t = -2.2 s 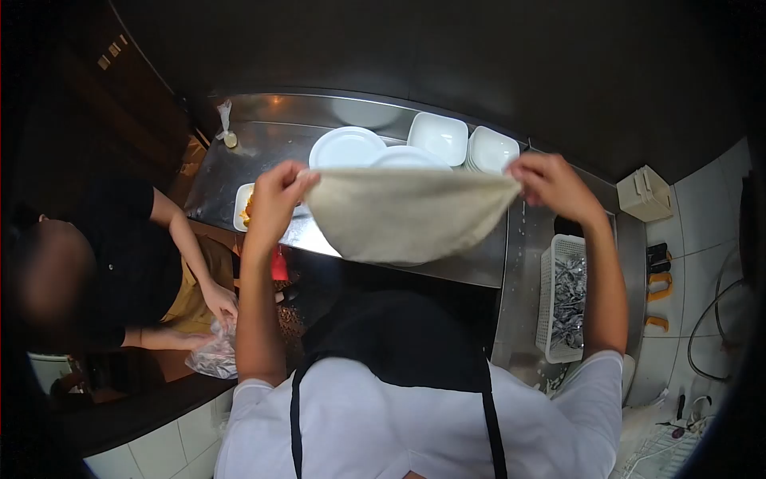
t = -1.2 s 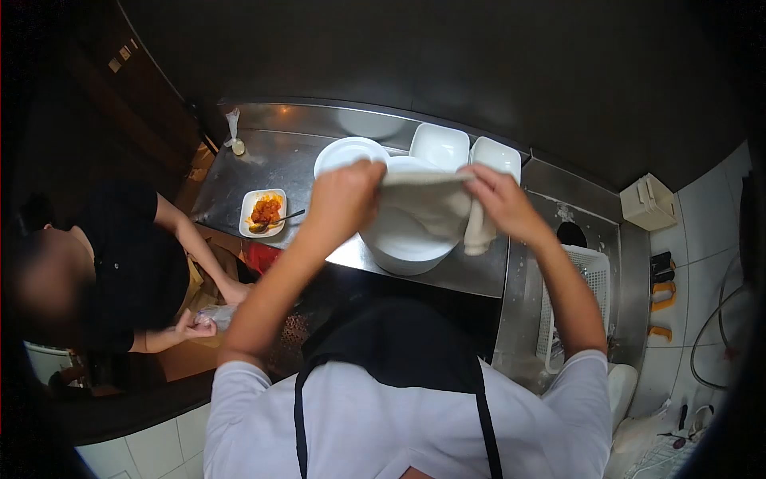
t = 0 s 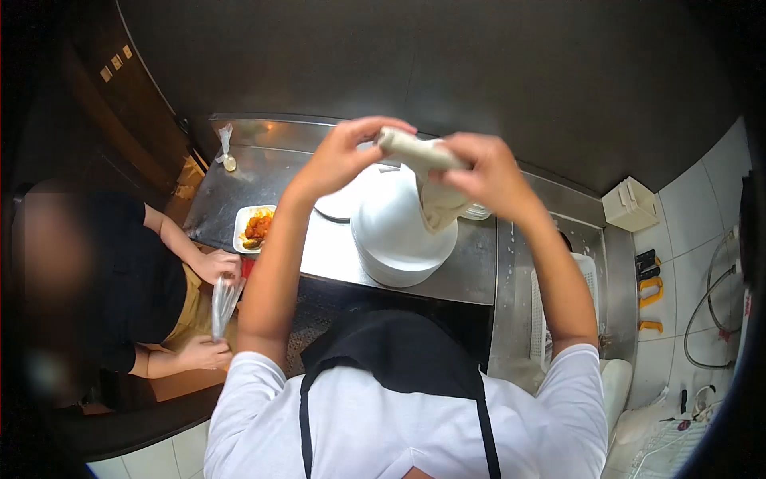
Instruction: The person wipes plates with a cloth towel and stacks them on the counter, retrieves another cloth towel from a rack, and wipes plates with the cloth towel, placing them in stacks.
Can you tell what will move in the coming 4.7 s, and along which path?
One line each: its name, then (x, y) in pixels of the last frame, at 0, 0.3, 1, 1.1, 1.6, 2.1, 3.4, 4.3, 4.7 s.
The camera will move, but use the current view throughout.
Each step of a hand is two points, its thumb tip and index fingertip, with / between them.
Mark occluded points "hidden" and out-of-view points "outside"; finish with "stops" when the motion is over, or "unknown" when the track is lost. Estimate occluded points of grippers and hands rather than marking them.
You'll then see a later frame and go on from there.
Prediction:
beige cloth towel: (431, 174) (389, 205) (418, 224) (423, 198) (438, 224) (443, 179) (319, 207) (412, 198) (410, 199)
round white plate: (402, 219) (403, 224) (397, 218) (400, 219) (406, 215) (406, 249) (360, 270) (320, 175) (336, 188)
left hand: (391, 151)/(410, 133) (355, 206)/(351, 196) (354, 196)/(358, 187) (354, 194)/(358, 187) (369, 194)/(357, 187) (374, 209)/(369, 189) (317, 213)/(308, 188) (293, 171)/(287, 174) (307, 192)/(297, 200)
right hand: (441, 177)/(434, 154) (383, 227)/(394, 193) (409, 252)/(427, 219) (413, 219)/(432, 191) (437, 251)/(447, 220) (480, 190)/(449, 173) (352, 230)/(329, 242) (408, 225)/(419, 207) (407, 225)/(416, 196)

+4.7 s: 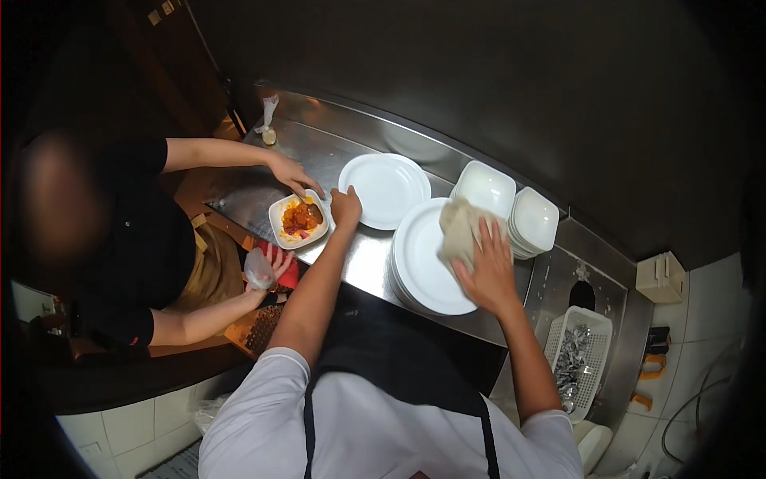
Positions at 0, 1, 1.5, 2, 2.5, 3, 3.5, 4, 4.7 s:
beige cloth towel: (467, 234) (471, 223) (513, 249) (432, 213) (450, 357) (382, 202) (357, 330) (398, 292) (450, 238)
round white plate: (440, 256) (447, 259) (459, 246) (462, 296) (427, 283) (428, 288) (393, 280) (391, 280) (354, 195)
left hand: (352, 189)/(339, 193) (400, 213)/(416, 213) (446, 230)/(435, 212) (445, 265)/(405, 200) (371, 259)/(369, 251) (387, 251)/(379, 224) (338, 242)/(341, 234) (336, 253)/(334, 223) (322, 188)/(321, 189)
right hand: (456, 261)/(472, 231) (457, 243)/(476, 217) (506, 274)/(521, 251) (484, 263)/(450, 253) (454, 297)/(423, 294) (432, 225)/(398, 227) (410, 296)/(387, 301) (417, 290)/(386, 292) (444, 268)/(462, 246)

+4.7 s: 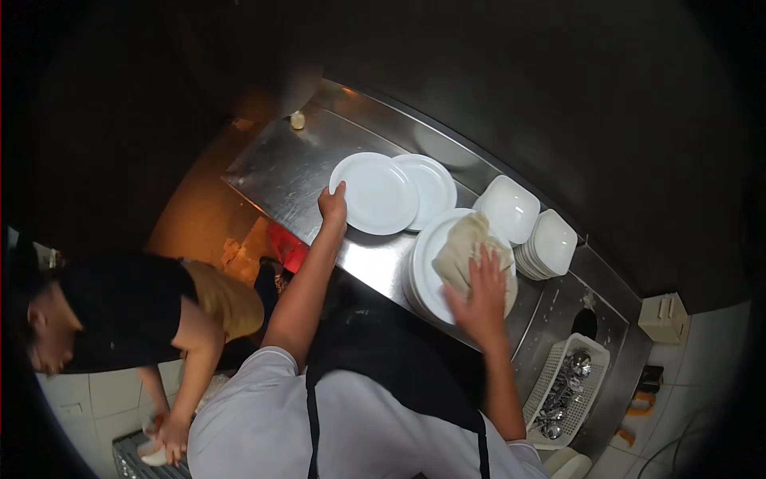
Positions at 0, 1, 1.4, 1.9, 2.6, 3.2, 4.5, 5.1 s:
beige cloth towel: (469, 254) (470, 230) (491, 238) (506, 275) (520, 226) (414, 355) (485, 243) (516, 289)
round white plate: (373, 193) (418, 190) stops
round white plate: (455, 266) (496, 279) (496, 293) (491, 284) (473, 343) (477, 325) (438, 314) (384, 179)
left hand: (342, 181)/(341, 182) (412, 226)/(427, 216) (419, 232)/(430, 220) (445, 235)/(434, 220) (457, 287)/(455, 246) (436, 281)/(438, 268) (389, 253)/(386, 250) (346, 173)/(343, 173)
right hand: (458, 284)/(480, 263) (444, 262)/(457, 227) (477, 267)/(492, 234) (494, 305)/(511, 283) (548, 304)/(523, 275) (502, 346)/(477, 329) (502, 281)/(458, 272) (551, 300)/(528, 274)

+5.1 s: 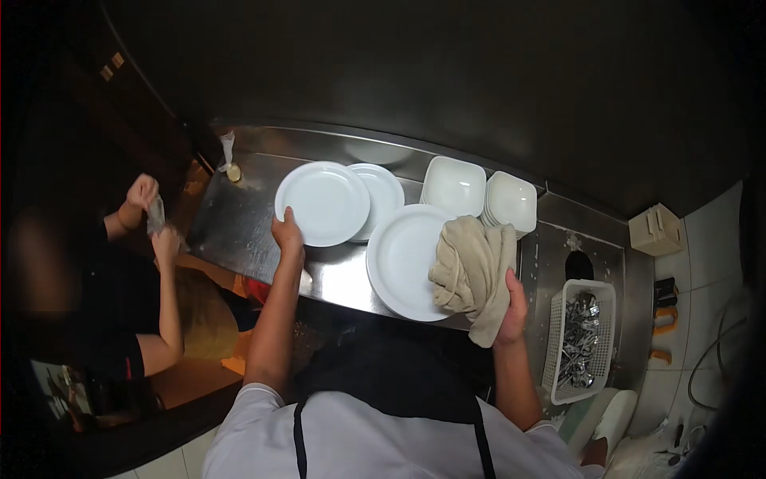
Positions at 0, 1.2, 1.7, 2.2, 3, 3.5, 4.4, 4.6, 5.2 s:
beige cloth towel: (474, 269) (400, 269) hidden hidden (211, 473) outside hidden hidden hidden
round white plate: (322, 204) (350, 224) (350, 224) (350, 224) (350, 224) (350, 224) (350, 224) (350, 224) hidden
left hand: (287, 209)/(286, 210) (312, 375)/(320, 388) unknown
right hand: (514, 269)/(483, 250) (415, 285)/(412, 241) unknown

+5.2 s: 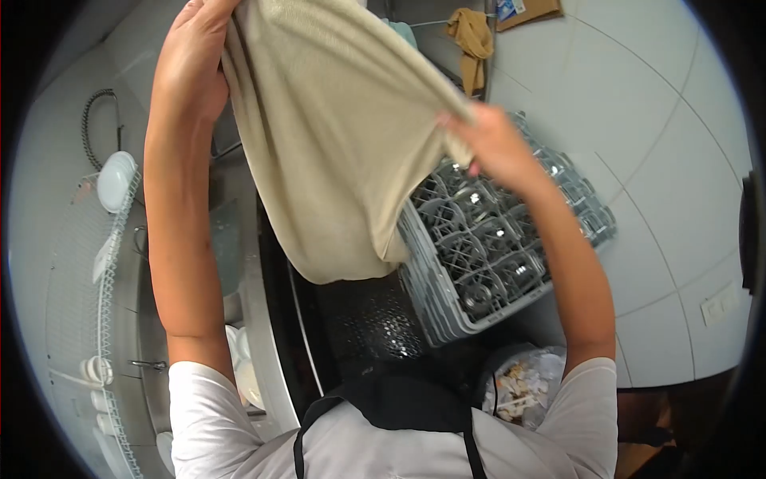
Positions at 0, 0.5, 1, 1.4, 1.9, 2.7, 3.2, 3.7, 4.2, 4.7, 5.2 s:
beige cloth towel: (335, 138) (320, 131) (419, 67) (423, 44) (428, 80) (450, 75) stops
gray-purple cloth towel: hidden (383, 92) (383, 92) (383, 92) (383, 92) (383, 92) (389, 67) outside (297, 277) outside outside
teal cloth towel: hidden (400, 61) (400, 61) (400, 61) (400, 61) (401, 63) (431, 48) (423, 80) stops
left hand: outside (315, 39)/(318, 35) (347, 75)/(353, 71) (388, 84)/(392, 80) (312, 82)/(317, 88) (389, 11)/(396, 14) (422, 27)/(435, 28) (335, 15)/(344, 13) (245, 203)/(331, 250) outside outside
right hand: (441, 118)/(437, 128) (305, 90)/(304, 76) outside (399, 5)/outside (390, 22)/(395, 23) (388, 30)/(396, 36) (389, 42)/(388, 49) outside (196, 243)/(216, 239) outside outside

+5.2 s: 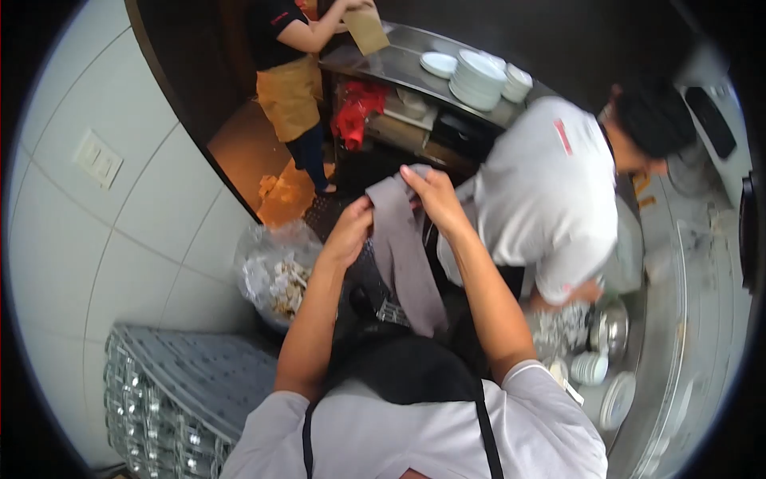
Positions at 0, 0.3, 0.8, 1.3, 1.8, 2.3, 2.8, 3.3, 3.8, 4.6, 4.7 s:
gray-purple cloth towel: (401, 239) (371, 163) (326, 141) (351, 142) (373, 130) (373, 104) (418, 84) (453, 86) (485, 65) (478, 87) (478, 90)
left hand: (376, 201)/(392, 198) (346, 127)/(368, 128) (335, 106)/(335, 112) (339, 131)/(345, 127) (359, 109)/(359, 106) (372, 52)/(379, 52) (423, 40)/(428, 41) (438, 32)/(441, 31) (470, 23)/(465, 24) (460, 45)/(457, 46) (460, 47)/(460, 54)
right hand: (404, 172)/(401, 184) (365, 125)/(377, 133) (340, 119)/(340, 112) (352, 122)/(355, 117) (382, 89)/(384, 87) (389, 76)/(378, 77) (425, 58)/(433, 57) (502, 86)/(498, 83) (533, 39)/(535, 42) (489, 64)/(499, 59) (470, 63)/(476, 54)

